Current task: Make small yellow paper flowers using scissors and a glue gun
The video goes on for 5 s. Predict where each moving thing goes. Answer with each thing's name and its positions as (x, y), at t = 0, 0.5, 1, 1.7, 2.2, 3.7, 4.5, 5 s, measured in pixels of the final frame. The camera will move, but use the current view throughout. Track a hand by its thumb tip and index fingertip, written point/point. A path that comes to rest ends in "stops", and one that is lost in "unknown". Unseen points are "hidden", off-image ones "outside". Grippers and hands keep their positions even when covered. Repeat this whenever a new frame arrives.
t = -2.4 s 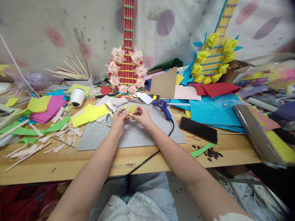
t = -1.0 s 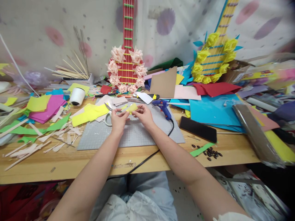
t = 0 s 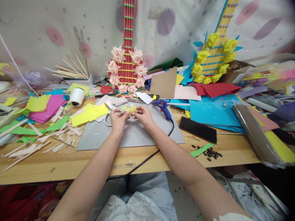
small yellow paper piece: (131, 110) (133, 111) (133, 110) (132, 116) (133, 117) (131, 114) (132, 112) (134, 112)
left hand: (129, 111)/(119, 110) (131, 112)/(121, 111) (128, 109)/(124, 109) (135, 116)/(133, 116) (135, 116)/(135, 115) (133, 113)/(132, 112) stops
right hand: (130, 113)/(135, 110) (129, 117)/(134, 110) (131, 116)/(135, 110) (133, 114)/(136, 108) (132, 115)/(135, 110) (132, 113)/(134, 107) (133, 112)/(135, 107) (139, 108)/(141, 104)

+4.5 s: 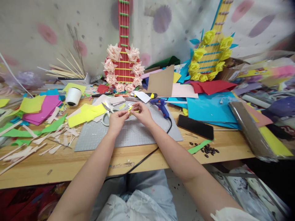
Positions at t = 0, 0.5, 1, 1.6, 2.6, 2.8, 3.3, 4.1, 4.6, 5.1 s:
right hand: (131, 111)/(133, 107) (137, 107)/(139, 103) (130, 112)/(133, 106) (130, 112)/(132, 106) (130, 112)/(133, 104) (130, 113)/(132, 104) (129, 114)/(131, 105) (131, 110)/(134, 106) (132, 111)/(134, 106) (130, 112)/(133, 106)

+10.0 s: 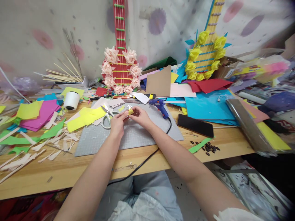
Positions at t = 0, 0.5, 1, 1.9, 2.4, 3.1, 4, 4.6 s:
small yellow paper piece: (130, 112) (131, 111) (129, 112) (129, 112) (130, 111) (94, 107) (96, 109) (103, 110)
white-handled scissors: (108, 115) (108, 115) (108, 115) (108, 115) (108, 115) (108, 115) (118, 109) (117, 116)
left hand: (129, 112)/(127, 112) (130, 111)/(129, 111) (129, 112)/(127, 112) (130, 112)/(128, 112) (132, 112)/(131, 112) (93, 108)/(92, 109) (95, 112)/(95, 112) (104, 113)/(103, 111)
right hand: (128, 116)/(131, 113) (129, 115)/(133, 112) (127, 115)/(131, 112) (130, 111)/(130, 113) (131, 111)/(132, 113) (118, 115)/(120, 116) (120, 115)/(124, 111) (119, 127)/(126, 116)

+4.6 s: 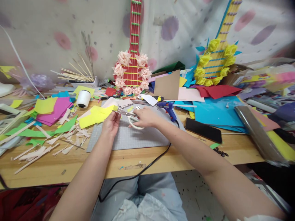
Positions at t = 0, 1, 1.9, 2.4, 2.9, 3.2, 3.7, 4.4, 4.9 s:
small yellow paper piece: (114, 109) (115, 110) (118, 106) (122, 112) (124, 113) stops
white-handled scissors: (129, 115) (129, 114) (130, 122) stops
blue glue gun: (168, 107) (168, 107) (168, 107) (157, 102) (144, 113) stops
left hand: (115, 112)/(114, 110) (113, 111)/(113, 109) (118, 107)/(117, 105) (124, 111)/(123, 112) (126, 112)/(125, 113) stops
right hand: (130, 126)/(135, 117) (130, 118)/(134, 116) (168, 109)/(173, 112) (151, 106)/(151, 110) (140, 118)/(140, 118) stops

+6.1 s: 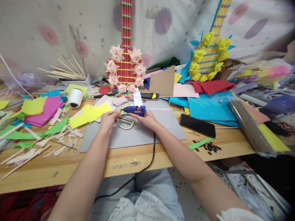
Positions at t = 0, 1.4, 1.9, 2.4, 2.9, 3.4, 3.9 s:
small yellow paper piece: (121, 111) (116, 108) (122, 109) (125, 111) (127, 111) stops
blue glue gun: (136, 110) (162, 102) stops
left hand: (122, 112)/(120, 112) (115, 108)/(116, 107) (122, 109)/(122, 109) (127, 110)/(127, 109) stops
right hand: (132, 115)/(133, 115) (158, 106)/(161, 104) (148, 117)/(152, 118) (125, 117)/(125, 114) (127, 115)/(126, 116) (126, 116)/(127, 117) (126, 115)/(124, 115)

